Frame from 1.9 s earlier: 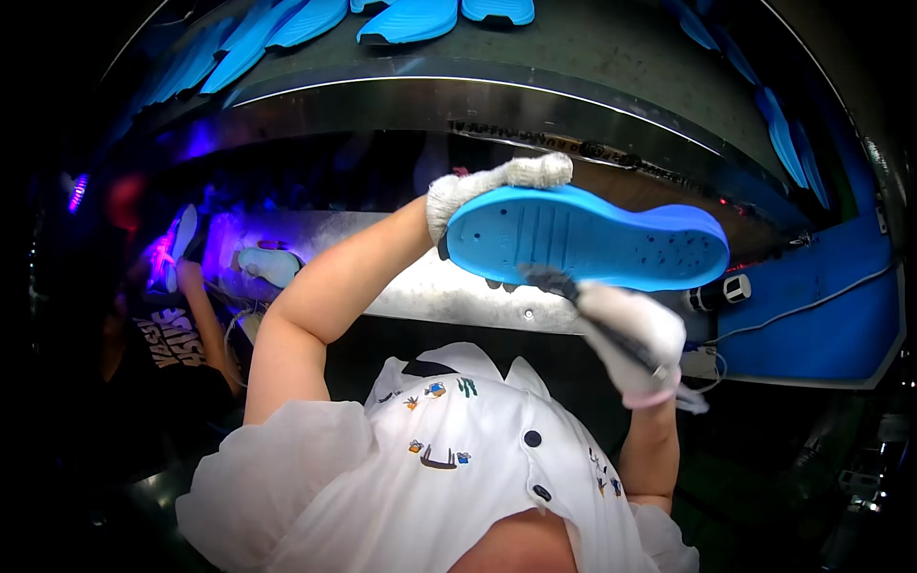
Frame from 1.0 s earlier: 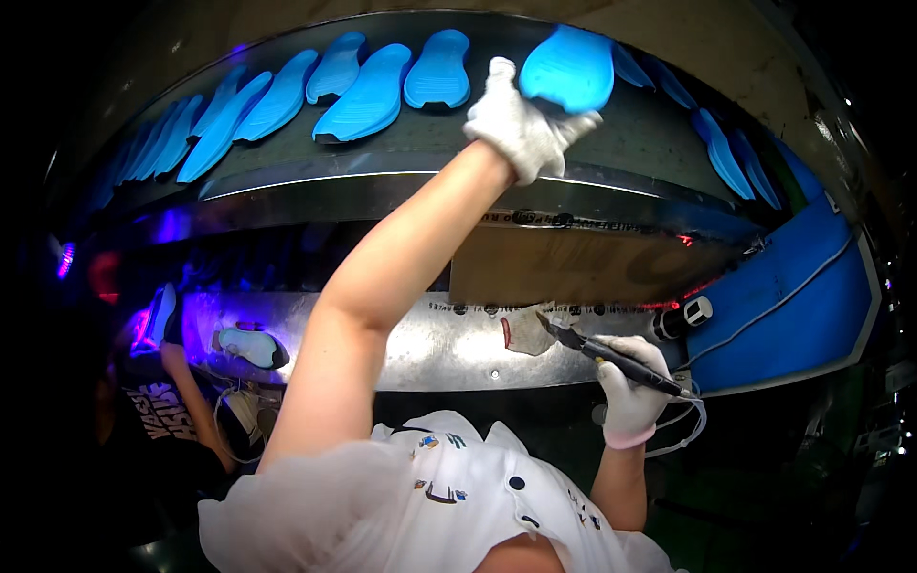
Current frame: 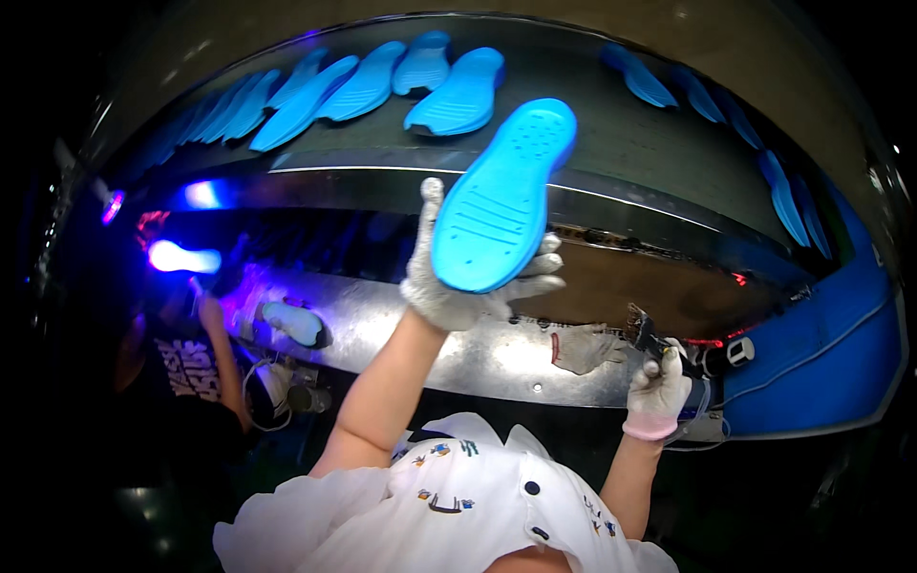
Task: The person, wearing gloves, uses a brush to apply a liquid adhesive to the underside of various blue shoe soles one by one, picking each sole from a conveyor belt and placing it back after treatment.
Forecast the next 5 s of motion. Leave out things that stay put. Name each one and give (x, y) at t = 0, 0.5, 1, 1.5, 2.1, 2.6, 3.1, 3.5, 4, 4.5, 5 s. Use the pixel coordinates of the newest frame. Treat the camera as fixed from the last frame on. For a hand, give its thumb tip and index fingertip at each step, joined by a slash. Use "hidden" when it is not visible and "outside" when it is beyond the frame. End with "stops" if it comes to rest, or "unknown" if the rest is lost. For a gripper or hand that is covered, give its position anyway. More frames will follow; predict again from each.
black glue brush with tube: (656, 347) (566, 346) (513, 358) (533, 349) (504, 382) (545, 370) (568, 363) (621, 420) (682, 400) (675, 355) (640, 316)
blue shoe sole: (504, 196) (528, 244) (538, 258) (527, 250) (554, 314) (545, 297) (542, 268) (611, 244) (759, 173) stops
blue shoe sole: (458, 93) (458, 93) (458, 93) (458, 93) (458, 93) (458, 93) (458, 93) (458, 93) (458, 93) (475, 155) (490, 222)
left hand: (422, 188)/(533, 204) (437, 255)/(542, 260) (448, 277)/(552, 278) (428, 245)/(547, 248) (492, 244)/(526, 251) (499, 205)/(535, 242) (482, 187)/(527, 212) (573, 154)/(648, 222) (504, 160)/(501, 120) (360, 173)/(385, 159) (407, 218)/(531, 238)
right hand: (669, 348)/(665, 340) (542, 341)/(553, 323) (505, 348)/(508, 333) (512, 356)/(524, 336) (499, 399)/(491, 384) (537, 378)/(534, 361) (561, 372)/(561, 345) (594, 429)/(614, 403) (684, 404)/(683, 387) (676, 354)/(675, 345) (648, 308)/(644, 300)

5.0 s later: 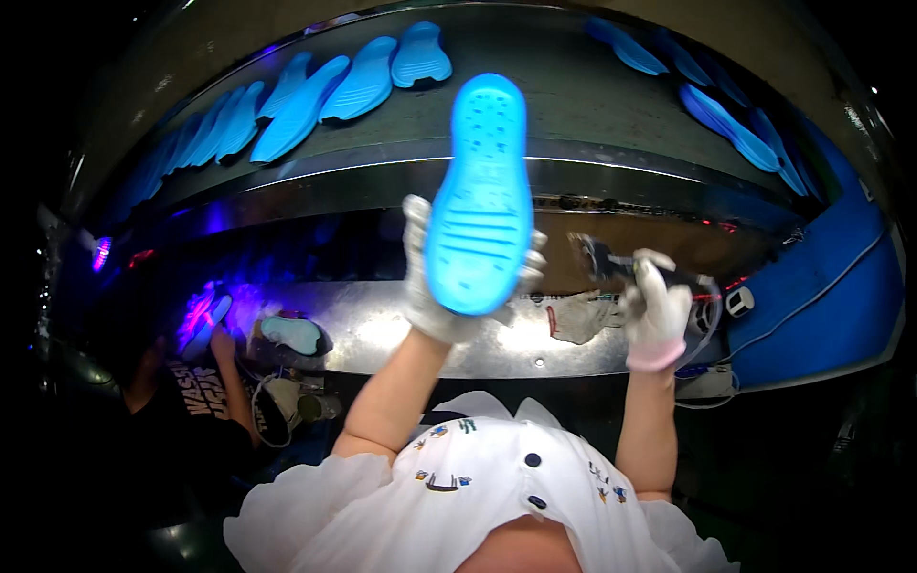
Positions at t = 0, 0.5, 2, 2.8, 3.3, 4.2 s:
black glue brush with tube: (633, 269) (537, 268) (438, 360) (486, 365) (613, 330) (630, 283)
blue shoe sole: (480, 196) (517, 228) (514, 302) (494, 264) (545, 33) (561, 35)
blue shoe sole: (420, 54) (420, 54) (420, 54) (420, 54) (420, 54) (398, 186)
left hand: (401, 206)/(519, 210) (423, 254)/(518, 243) (468, 216)/(507, 250) (445, 185)/(491, 203) (489, 26)/(553, 65) (313, 193)/(420, 192)
right hand: (640, 261)/(635, 254) (517, 261)/(531, 246) (431, 366)/(425, 348) (490, 368)/(478, 349) (596, 337)/(608, 315) (641, 281)/(632, 275)

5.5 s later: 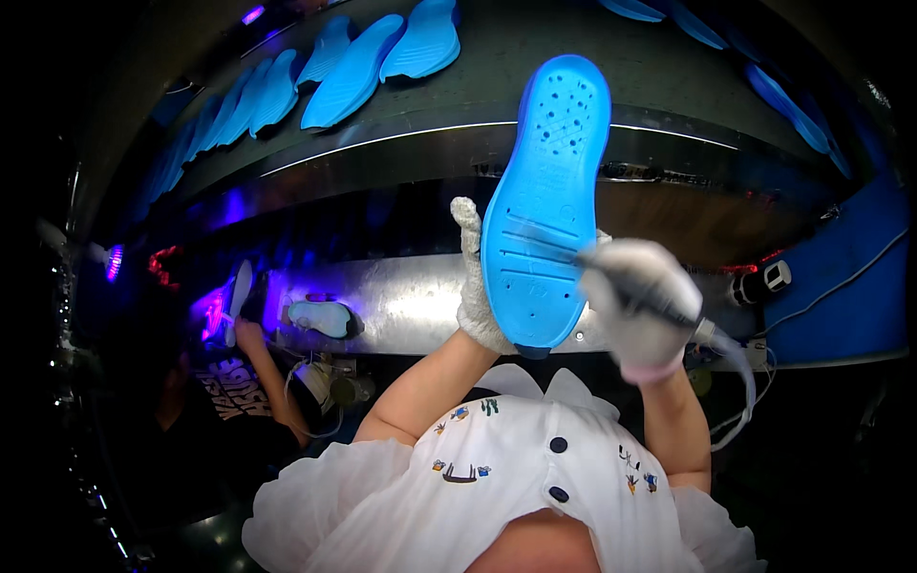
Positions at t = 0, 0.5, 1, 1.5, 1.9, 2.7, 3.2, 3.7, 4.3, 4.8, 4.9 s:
black glue brush with tube: (609, 281) (537, 348) (609, 247) (532, 350) (584, 332) (537, 380) (561, 370) (610, 371) (630, 305) (729, 313) (721, 310)
blue shoe sole: (546, 205) (549, 215) (568, 218) (547, 217) (542, 220) (567, 264) (562, 255) (559, 247) (620, 223) (701, 55) (701, 55)
blue shoe sole: (424, 40) (424, 40) (424, 40) (424, 40) (424, 40) (424, 40) (424, 40) (424, 40) (424, 40) (424, 40) (458, 20)
left hand: (445, 206)/(570, 198) (445, 219)/(578, 217) (455, 219)/(571, 210) (455, 208)/(579, 210) (444, 207)/(580, 213) (506, 167)/(554, 188) (526, 163)/(554, 170) (493, 155)/(545, 160) (532, 163)/(625, 184) (629, 124)/(636, 96) (455, 68)/(454, 45)
right hand: (580, 274)/(579, 261) (543, 349)/(528, 335) (590, 262)/(595, 238) (537, 338)/(531, 327) (551, 343)/(554, 319) (543, 375)/(523, 366) (576, 375)/(556, 359) (609, 373)/(601, 355) (616, 301)/(624, 294) (726, 323)/(738, 306) (712, 315)/(722, 299)

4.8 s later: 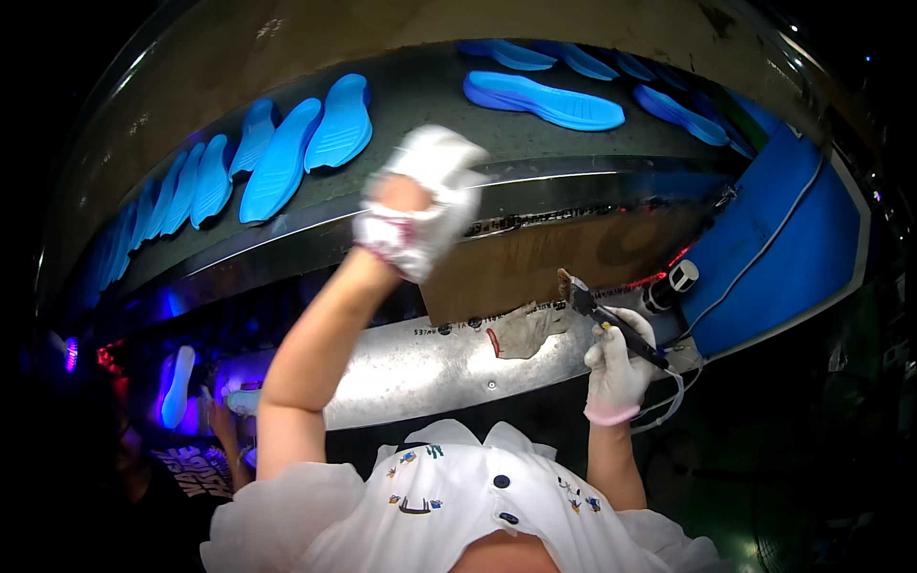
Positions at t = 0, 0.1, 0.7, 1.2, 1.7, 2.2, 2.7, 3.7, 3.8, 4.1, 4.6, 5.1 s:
black glue brush with tube: (610, 318) (607, 318) (595, 291) (520, 266) (407, 364) (418, 344) (422, 353) (426, 392) (427, 373) (434, 374) (473, 371) (541, 315)
blue shoe sole: (340, 123) (336, 117) (340, 252) (421, 293) (394, 297) (347, 289) (344, 269) (401, 312) (405, 310) (395, 301) (379, 88) (424, 65)
left hand: (473, 182)/(476, 155) (333, 163)/(333, 142) (336, 309)/(292, 270) (352, 313)/(446, 291) (317, 325)/(400, 284) (284, 321)/(384, 273) (270, 280)/(369, 258) (353, 264)/(390, 266) (357, 262)/(393, 263) (349, 250)/(389, 267) (325, 109)/(401, 97) (289, 207)/(279, 204)
right hand: (609, 327)/(619, 309) (598, 325)/(606, 309) (603, 291)/(600, 284) (517, 263)/(517, 250) (388, 359)/(381, 346) (404, 353)/(405, 340) (403, 371)/(399, 349) (421, 408)/(403, 395) (423, 395)/(406, 381) (442, 392)/(417, 379) (459, 404)/(472, 367) (538, 324)/(543, 305)

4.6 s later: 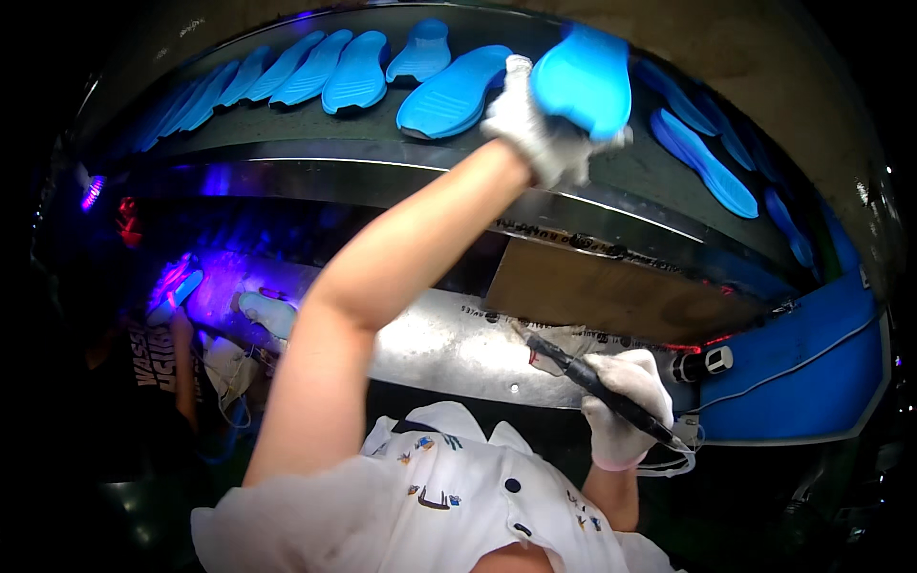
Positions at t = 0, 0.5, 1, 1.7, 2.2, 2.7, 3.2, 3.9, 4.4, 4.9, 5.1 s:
black glue brush with tube: (595, 384) (626, 352) (639, 329) (566, 365) (529, 402) (537, 390) (547, 393) (576, 403) (605, 379) (657, 373) (651, 364)
blue shoe sole: (583, 82) (628, 74) stops
blue shoe sole: (451, 93) (459, 92) (409, 190) (504, 256) (537, 281) (520, 269) (558, 321) (540, 310) (532, 287) (655, 145) (655, 145)
blue shoe sole: (420, 52) (420, 52) (420, 52) (420, 52) (420, 52) (420, 52) (420, 52) (420, 52) (420, 52) (420, 52) (487, 58)
left hand: (528, 70)/(597, 101) (439, 139)/(425, 130) (329, 187)/(425, 189) (418, 273)/(526, 267) (436, 305)/(545, 294) (418, 274)/(543, 269) (483, 255)/(521, 267) (523, 236)/(539, 244) (484, 201)/(509, 217) (592, 159)/(595, 134) (455, 97)/(445, 95)
right hand: (567, 409)/(595, 380) (621, 358)/(630, 344) (654, 341)/(646, 327) (540, 347)/(554, 330) (541, 383)/(539, 367) (527, 395)/(530, 381) (521, 409)/(516, 401) (570, 411)/(563, 394) (585, 387)/(598, 367) (656, 383)/(657, 363) (641, 367)/(655, 352)

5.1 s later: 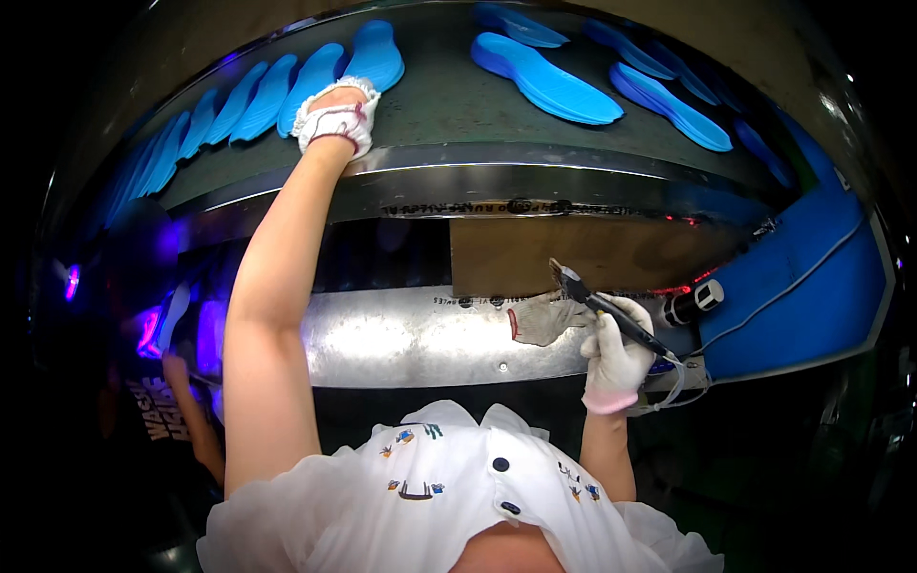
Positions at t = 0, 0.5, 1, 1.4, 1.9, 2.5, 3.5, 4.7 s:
black glue brush with tube: (610, 311) (607, 289) (500, 234) (448, 331) (458, 332) (446, 373) (468, 347) (577, 287)
blue shoe sole: (374, 57) (340, 195) (413, 252) (412, 253) (391, 243) (412, 253) (420, 271) (430, 32)
blue shoe sole: (309, 86) (309, 86) (309, 86) (309, 86) (309, 86) (309, 86) (309, 86) (320, 148)
left hand: (359, 102)/(353, 102) (232, 222)/(323, 195) (346, 274)/(456, 253) (357, 281)/(441, 251) (326, 274)/(438, 242) (353, 225)/(443, 227) (358, 201)/(408, 212) (324, 215)/(314, 201)
right hand: (599, 316)/(611, 297) (615, 285)/(607, 278) (467, 233)/(475, 221) (426, 323)/(425, 305) (445, 338)/(440, 323) (440, 380)/(422, 369) (455, 362)/(445, 339) (574, 288)/(573, 276)

